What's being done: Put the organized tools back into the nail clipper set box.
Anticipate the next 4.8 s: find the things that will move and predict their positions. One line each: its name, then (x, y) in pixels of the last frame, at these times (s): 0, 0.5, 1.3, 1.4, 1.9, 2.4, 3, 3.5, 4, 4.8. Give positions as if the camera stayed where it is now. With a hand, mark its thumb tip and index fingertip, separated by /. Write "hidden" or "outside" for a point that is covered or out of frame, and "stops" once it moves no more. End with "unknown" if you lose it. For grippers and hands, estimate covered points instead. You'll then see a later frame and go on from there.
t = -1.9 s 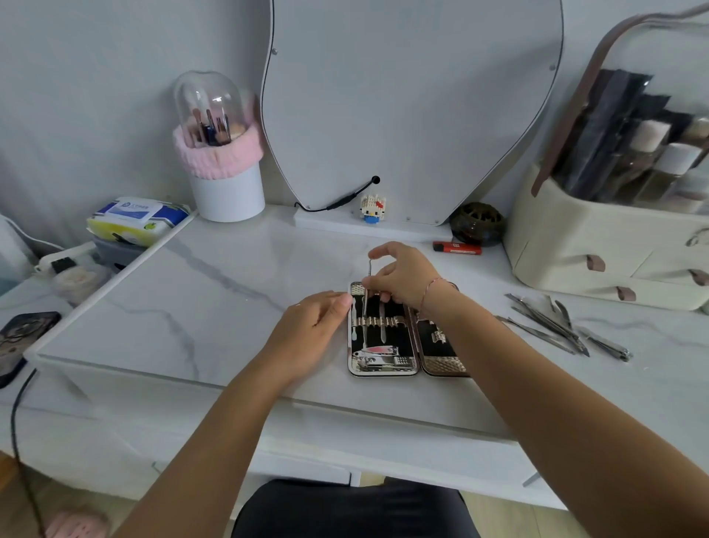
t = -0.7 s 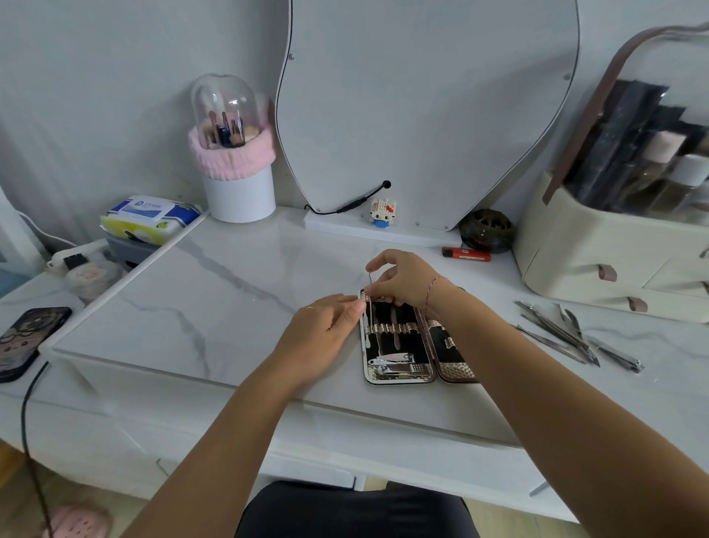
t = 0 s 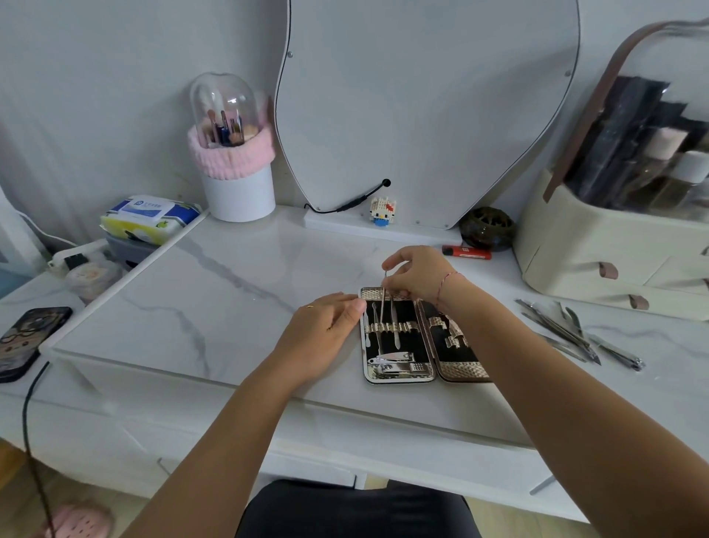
thin metal pick: (383, 297) (384, 300) (383, 310) (382, 313) (383, 326) stops
flat metal nail file: hidden hidden hidden hidden hidden (544, 368) (528, 353) (540, 353) (482, 297) (408, 287)
right hand: (385, 284)/(385, 272) (383, 282)/(382, 269) (386, 277)/(380, 276) (387, 277)/(379, 280) (389, 285)/(375, 284) (535, 333)/(540, 333) (512, 340)/(524, 351) (517, 336)/(527, 344) (477, 289)/(478, 269) (407, 271)/(403, 250)

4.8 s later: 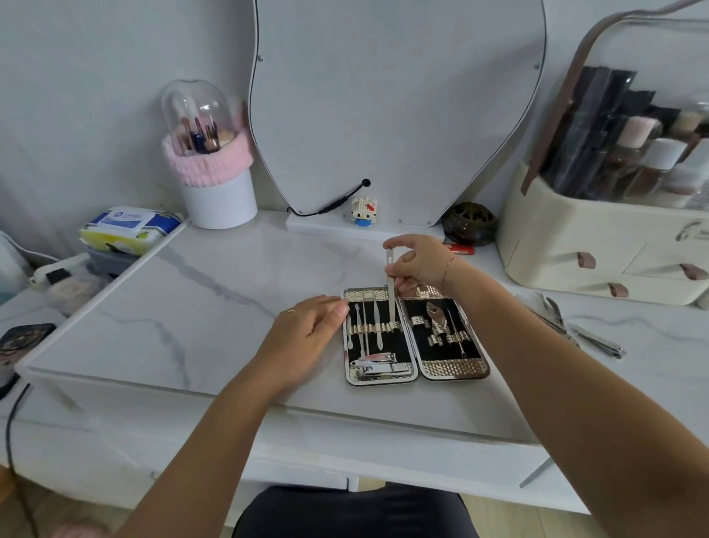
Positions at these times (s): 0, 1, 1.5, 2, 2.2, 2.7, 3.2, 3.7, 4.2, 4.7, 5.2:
flat metal nail file: (391, 286) (395, 322) (399, 329) (399, 340) stops
short slim metal manicure tool: (504, 333) (504, 333) (504, 333) (504, 333) (504, 333) (505, 332) (502, 331) (499, 333) (500, 337) (502, 342) (542, 401)
right hand: (389, 271)/(384, 249) (384, 275)/(381, 279) (389, 283)/(385, 284) (456, 301)/(456, 285) (501, 321)/(505, 318) (497, 327)/(502, 331) (498, 327)/(490, 326) (494, 329)/(500, 336) (502, 328)/(500, 341) (502, 333)/(500, 341) (540, 411)/(531, 403)

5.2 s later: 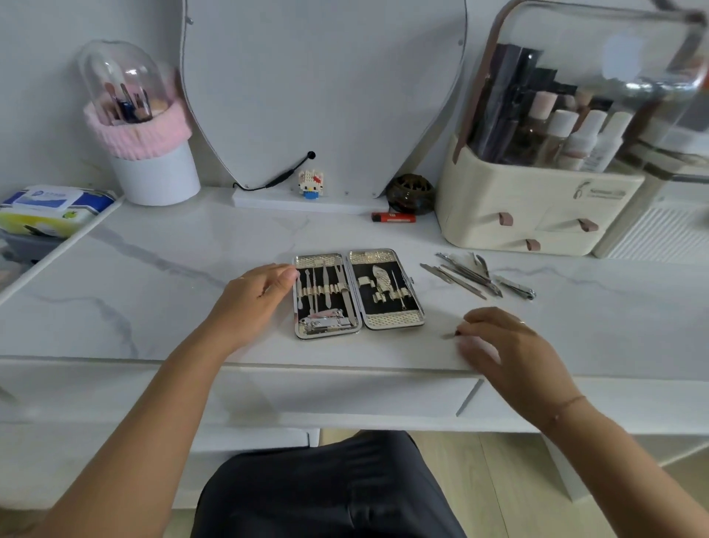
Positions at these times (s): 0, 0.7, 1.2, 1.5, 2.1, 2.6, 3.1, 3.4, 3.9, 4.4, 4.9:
short slim metal manicure tool: (468, 336) (470, 370) (350, 247) (305, 266) (306, 283) (305, 293) stops
right hand: (467, 345)/(460, 339) (448, 365)/(456, 363) (352, 231)/(349, 232) (305, 240)/(305, 240) (306, 253)/(302, 256) (311, 268)/(296, 264) (373, 249)/(373, 245) (428, 270)/(433, 269) (430, 267)/(429, 264) (426, 264)/(422, 264) (424, 267)/(421, 272)

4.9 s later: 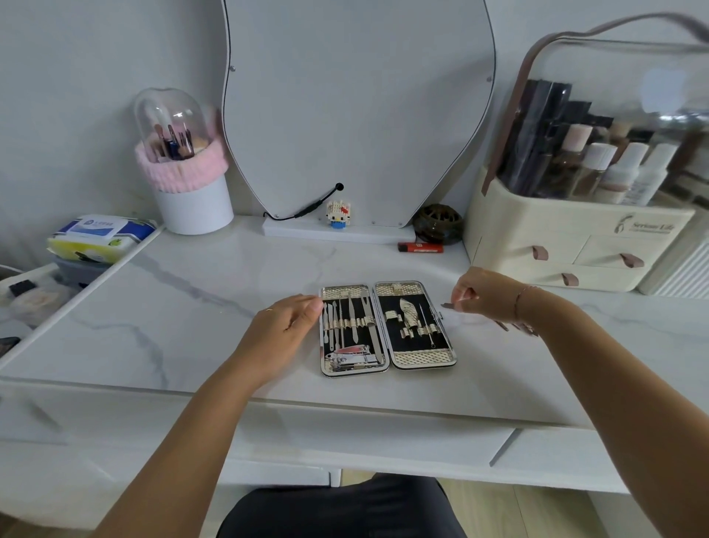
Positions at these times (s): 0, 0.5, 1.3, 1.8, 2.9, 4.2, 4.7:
metal cuticle knife: (464, 310) (462, 301) (461, 317) (465, 320) (475, 335) (351, 288) (348, 291)
left hand: (318, 298)/(330, 296) (317, 299)/(331, 298) (319, 300)/(331, 297) (318, 301)/(329, 296) (318, 301)/(328, 298) (331, 287)/(341, 285) (331, 284)/(338, 284)
right hand: (454, 302)/(450, 306) (455, 297)/(459, 292) (451, 314)/(456, 310) (453, 316)/(467, 320) (467, 332)/(465, 324) (358, 285)/(365, 282) (354, 284)/(365, 286)

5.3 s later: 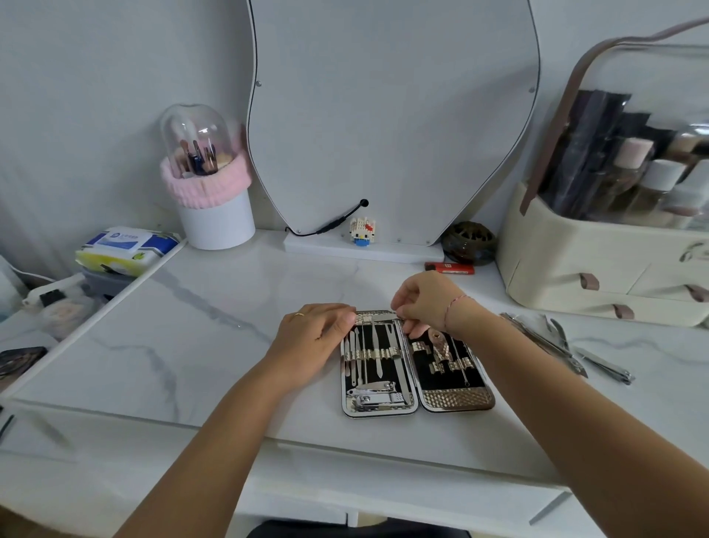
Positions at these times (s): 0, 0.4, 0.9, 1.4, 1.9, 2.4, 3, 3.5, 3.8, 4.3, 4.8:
metal cuticle knife: (390, 328) (390, 330) (394, 325) (388, 331) (375, 338) hidden hidden hidden hidden hidden hidden
slim metal cuticle pusher: hidden hidden hidden hidden (533, 347) (533, 347) (515, 348) (514, 349) (511, 348) (372, 321) (366, 339)
left hand: (352, 311)/(360, 309) (353, 308)/(359, 311) (346, 310)/(355, 310) (346, 310)/(355, 309) (345, 307)/(356, 311) (347, 306)/(355, 310) (346, 308)/(355, 312) (346, 307)/(356, 317) (347, 307)/(356, 318) (348, 304)/(344, 326) (345, 306)/(342, 327)
right hand: (400, 312)/(394, 312) (393, 315)/(390, 314) (403, 313)/(392, 310) (391, 312)/(386, 310) (371, 316)/(371, 314) (520, 323)/(520, 325) (516, 342)/(522, 347) (517, 341)/(518, 346) (517, 344)/(529, 357) (373, 308)/(369, 291) (362, 316)/(359, 308)

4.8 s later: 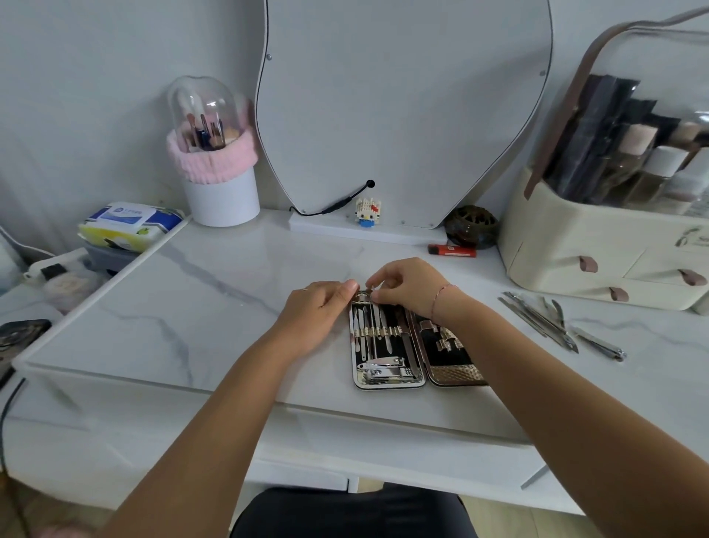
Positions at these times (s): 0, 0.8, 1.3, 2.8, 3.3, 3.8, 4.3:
slim metal cuticle pusher: (373, 314) (375, 331) stops
long metal manicure stick: (530, 317) (522, 318) (517, 318) (388, 315) (385, 325) stops
flat slim metal manicure tool: (534, 313) (534, 313) (534, 313) (534, 313) (534, 313) (527, 323) (522, 325)
left hand: (354, 280)/(349, 303) (353, 281)/(355, 301) (353, 281)/(363, 289) (354, 280)/(349, 305) (356, 280)/(349, 306) (355, 278)/(363, 291) (356, 279)/(356, 305)
right hand: (369, 292)/(365, 285) (444, 286)/(438, 284) (519, 318)/(521, 320) (387, 293)/(385, 287) (391, 295)/(388, 301) (493, 312)/(497, 306) (495, 314)/(499, 319)

